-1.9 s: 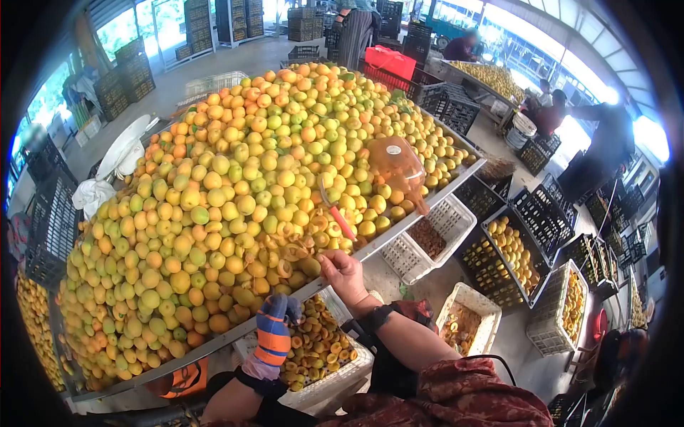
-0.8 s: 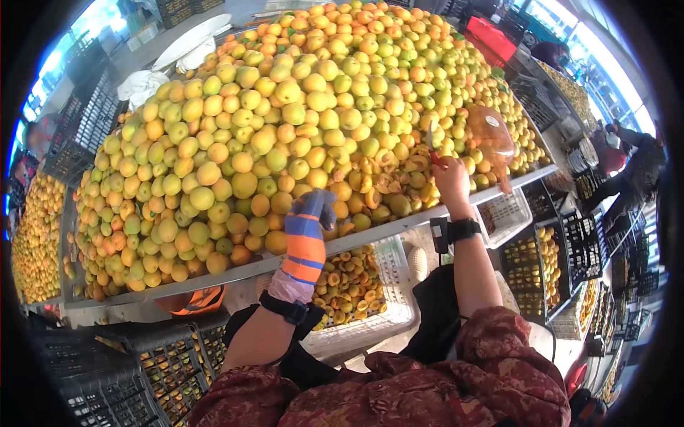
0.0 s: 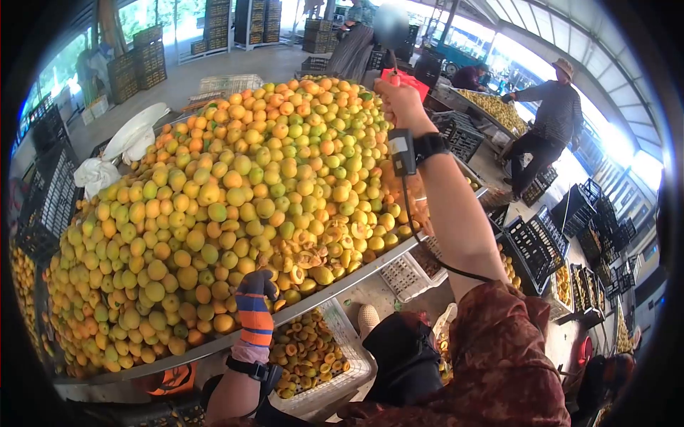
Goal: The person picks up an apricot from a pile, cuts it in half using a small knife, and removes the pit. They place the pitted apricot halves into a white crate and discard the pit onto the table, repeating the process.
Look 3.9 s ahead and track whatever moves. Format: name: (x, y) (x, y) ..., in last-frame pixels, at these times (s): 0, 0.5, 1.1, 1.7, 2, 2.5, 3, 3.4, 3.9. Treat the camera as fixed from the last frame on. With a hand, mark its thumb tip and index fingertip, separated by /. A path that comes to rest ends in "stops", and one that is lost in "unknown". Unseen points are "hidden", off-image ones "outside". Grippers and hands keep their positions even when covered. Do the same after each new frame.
red-handled curved knife: (393, 75) (318, 181) (272, 199) (279, 255) (288, 267) (290, 275) (278, 286) (267, 283) (263, 280)
yellow apricot: hidden hidden (259, 214) (254, 273) (250, 266) (253, 268) (256, 278) (248, 275) (241, 274)
left hand: (255, 273)/(268, 277) (226, 272)/(238, 274) (232, 273)/(232, 266) (262, 277)/(252, 258) (251, 270)/(246, 254) (261, 274)/(250, 255) (260, 283)/(253, 263) (235, 278)/(253, 270) (229, 277)/(244, 265)
right hand: (377, 83)/(380, 89) (299, 183)/(302, 191) (258, 221)/(261, 205) (265, 273)/(267, 255) (282, 281)/(293, 280) (281, 286)/(300, 286) (273, 295)/(284, 293) (265, 293)/(266, 287) (262, 292)/(266, 289)

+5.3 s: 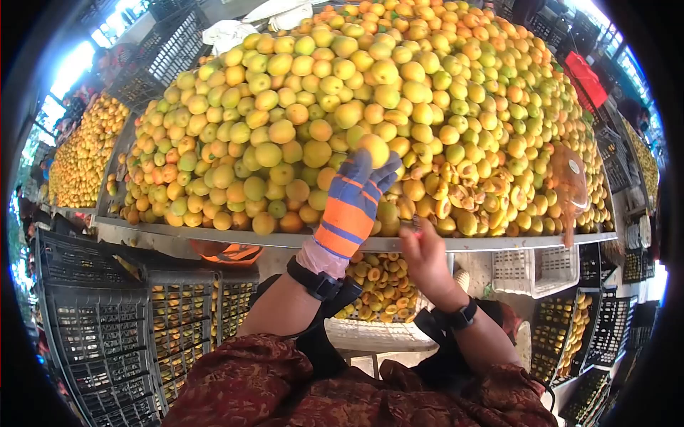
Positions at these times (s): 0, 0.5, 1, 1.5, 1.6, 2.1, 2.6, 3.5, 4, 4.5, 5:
red-handled curved knife: (411, 222) (438, 185) (432, 180) (440, 167) (436, 183) (445, 177) (526, 189) (507, 182) (497, 182) (496, 179) (433, 176)
yellow apricot: (372, 151) (423, 191) (411, 191) (370, 178) (369, 178) (413, 207) (437, 217) (438, 216) (430, 217) (429, 219) (422, 208)
left hand: (360, 155)/(379, 150) (414, 176)/(422, 167) (405, 169)/(404, 181) (345, 153)/(369, 160) (343, 154)/(370, 161) (395, 168)/(424, 182) (424, 186)/(442, 202) (436, 194)/(437, 200) (424, 192)/(423, 200) (437, 214)/(435, 212) (404, 159)/(421, 172)
right hand: (401, 231)/(407, 231) (412, 198)/(439, 183) (418, 186)/(411, 190) (451, 174)/(426, 201) (448, 188)/(415, 222) (418, 193)/(421, 194) (525, 170)/(497, 196) (505, 165)/(485, 188) (490, 167)/(469, 193) (490, 167)/(471, 195) (412, 181)/(418, 181)

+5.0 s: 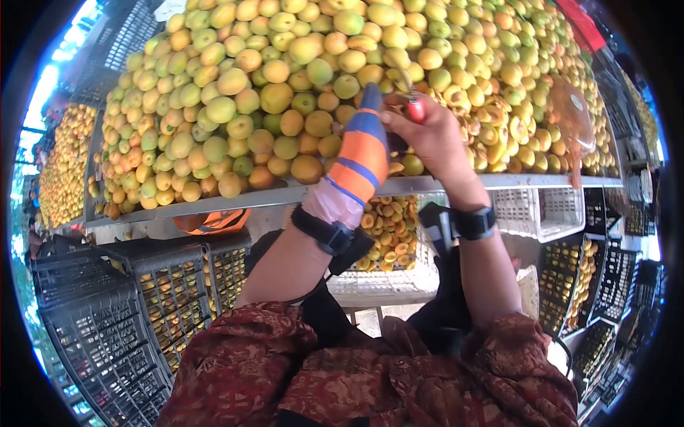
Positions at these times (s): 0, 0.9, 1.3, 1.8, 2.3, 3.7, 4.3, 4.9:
red-handled curved knife: (413, 101) (407, 118) (479, 88) (420, 90) (389, 105) (398, 118) (401, 116) (408, 113)
yellow apricot: (405, 141) (385, 119) (398, 138) hidden hidden hidden hidden hidden
green apricot: hidden hidden hidden (362, 151) (362, 138) (372, 101) (372, 97) (383, 96)
left hand: (375, 86)/(398, 99) (351, 87)/(390, 106) (394, 111)/(402, 125) (404, 244)/(402, 222) (366, 157)/(352, 112) (361, 100)/(366, 94) (367, 100)/(369, 85) (371, 93)/(377, 87)
right hand: (386, 110)/(395, 110) (386, 143)/(390, 128) (447, 91)/(445, 107) (395, 111)/(404, 96) (365, 133)/(375, 136) (378, 133)/(392, 127) (386, 128)/(393, 131) (397, 128)/(406, 141)

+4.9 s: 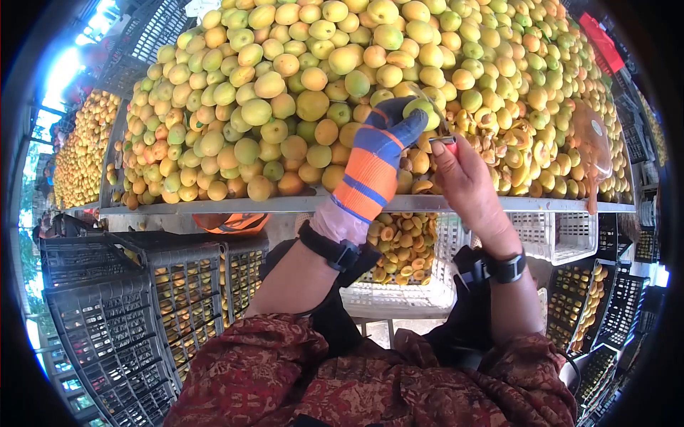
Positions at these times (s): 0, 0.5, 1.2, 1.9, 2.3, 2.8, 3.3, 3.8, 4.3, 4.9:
red-handled curved knife: (445, 133) (440, 137) (481, 119) (453, 125) (450, 112) (462, 126) (456, 124) (447, 124) (455, 114) (449, 121)
green apricot: (421, 114) (417, 110) (445, 125) hidden hidden (426, 132) hidden hidden hidden hidden
left hand: (412, 111)/(417, 105) (400, 108)/(416, 111) (452, 133)/(446, 109) (415, 101)/(419, 118) (425, 105)/(422, 118) (404, 98)/(426, 116) (406, 103)/(431, 120) (413, 103)/(414, 114) (442, 114)/(426, 134) (423, 100)/(424, 122)
right hand: (433, 147)/(440, 160) (427, 149)/(433, 155) (454, 131)/(456, 121) (432, 132)/(428, 137) (448, 121)/(422, 136) (427, 150)/(443, 126) (429, 136)/(437, 126) (425, 136)/(430, 135) (453, 133)/(431, 144) (434, 129)/(427, 121)

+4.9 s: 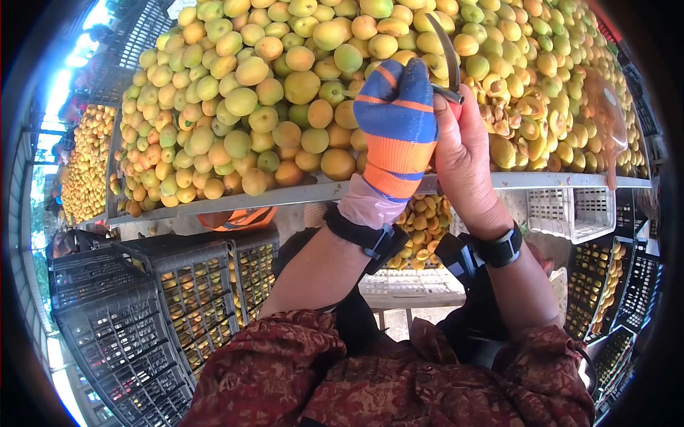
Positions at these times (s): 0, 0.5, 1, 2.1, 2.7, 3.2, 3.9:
red-handled curved knife: (454, 85) (447, 79) (426, 143) (579, 99) (552, 96) (554, 92) (543, 77)
green apricot: hidden (406, 96) (373, 100) (469, 135) hidden hidden (469, 143)
left hand: (420, 64)/(425, 89) (378, 58)/(395, 65) (326, 83)/(367, 77) (453, 106)/(479, 130) (477, 124)/(476, 135) (468, 122)/(475, 131) (459, 117)/(470, 136)
right hand: (438, 97)/(429, 88) (442, 89)/(428, 118) (448, 142)/(427, 179) (565, 77)/(545, 109) (535, 71)/(516, 109) (543, 73)/(527, 104) (531, 65)/(515, 102)

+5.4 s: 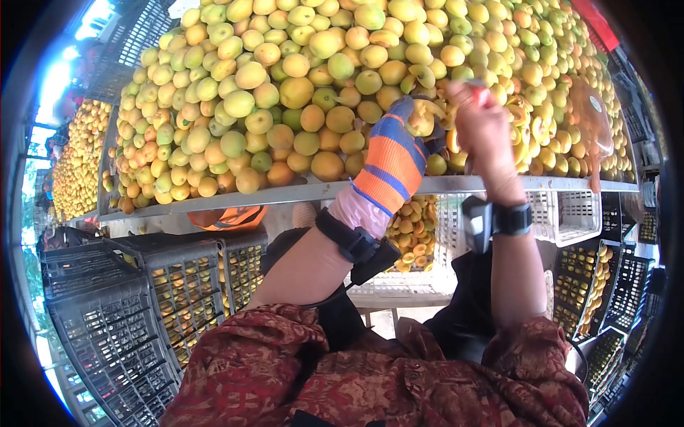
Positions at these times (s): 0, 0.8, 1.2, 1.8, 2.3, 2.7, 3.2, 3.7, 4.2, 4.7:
red-handled curved knife: (479, 94) (445, 105) (433, 107) (479, 89) (519, 97) (518, 136) (531, 127) (496, 77) (496, 56) (454, 73)
green apricot: (423, 117) (429, 110) (435, 120) (446, 138) hidden hidden hidden hidden hidden hidden
yellow-green apricot piece: hidden hidden hidden hidden hidden (485, 156) (511, 127) (483, 81) hidden hidden
yellow apricot: hidden hidden hidden hidden hidden hidden hidden hidden (478, 58) (408, 87)
left hand: (434, 119)/(435, 109) (411, 93)/(431, 109) (414, 97)/(424, 115) (437, 123)/(452, 147) (387, 137)/(386, 131) (431, 146)/(433, 136) (434, 128)/(431, 125) (421, 115)/(419, 117) (411, 116)/(411, 118) (401, 96)/(403, 83)
right hand: (451, 84)/(455, 103) (420, 124)/(432, 100) (426, 118)/(432, 109) (469, 92)/(472, 93) (495, 96)/(502, 106) (499, 141)/(506, 142) (518, 134)/(529, 140) (484, 84)/(496, 88) (475, 68)/(491, 72) (417, 105)/(434, 79)

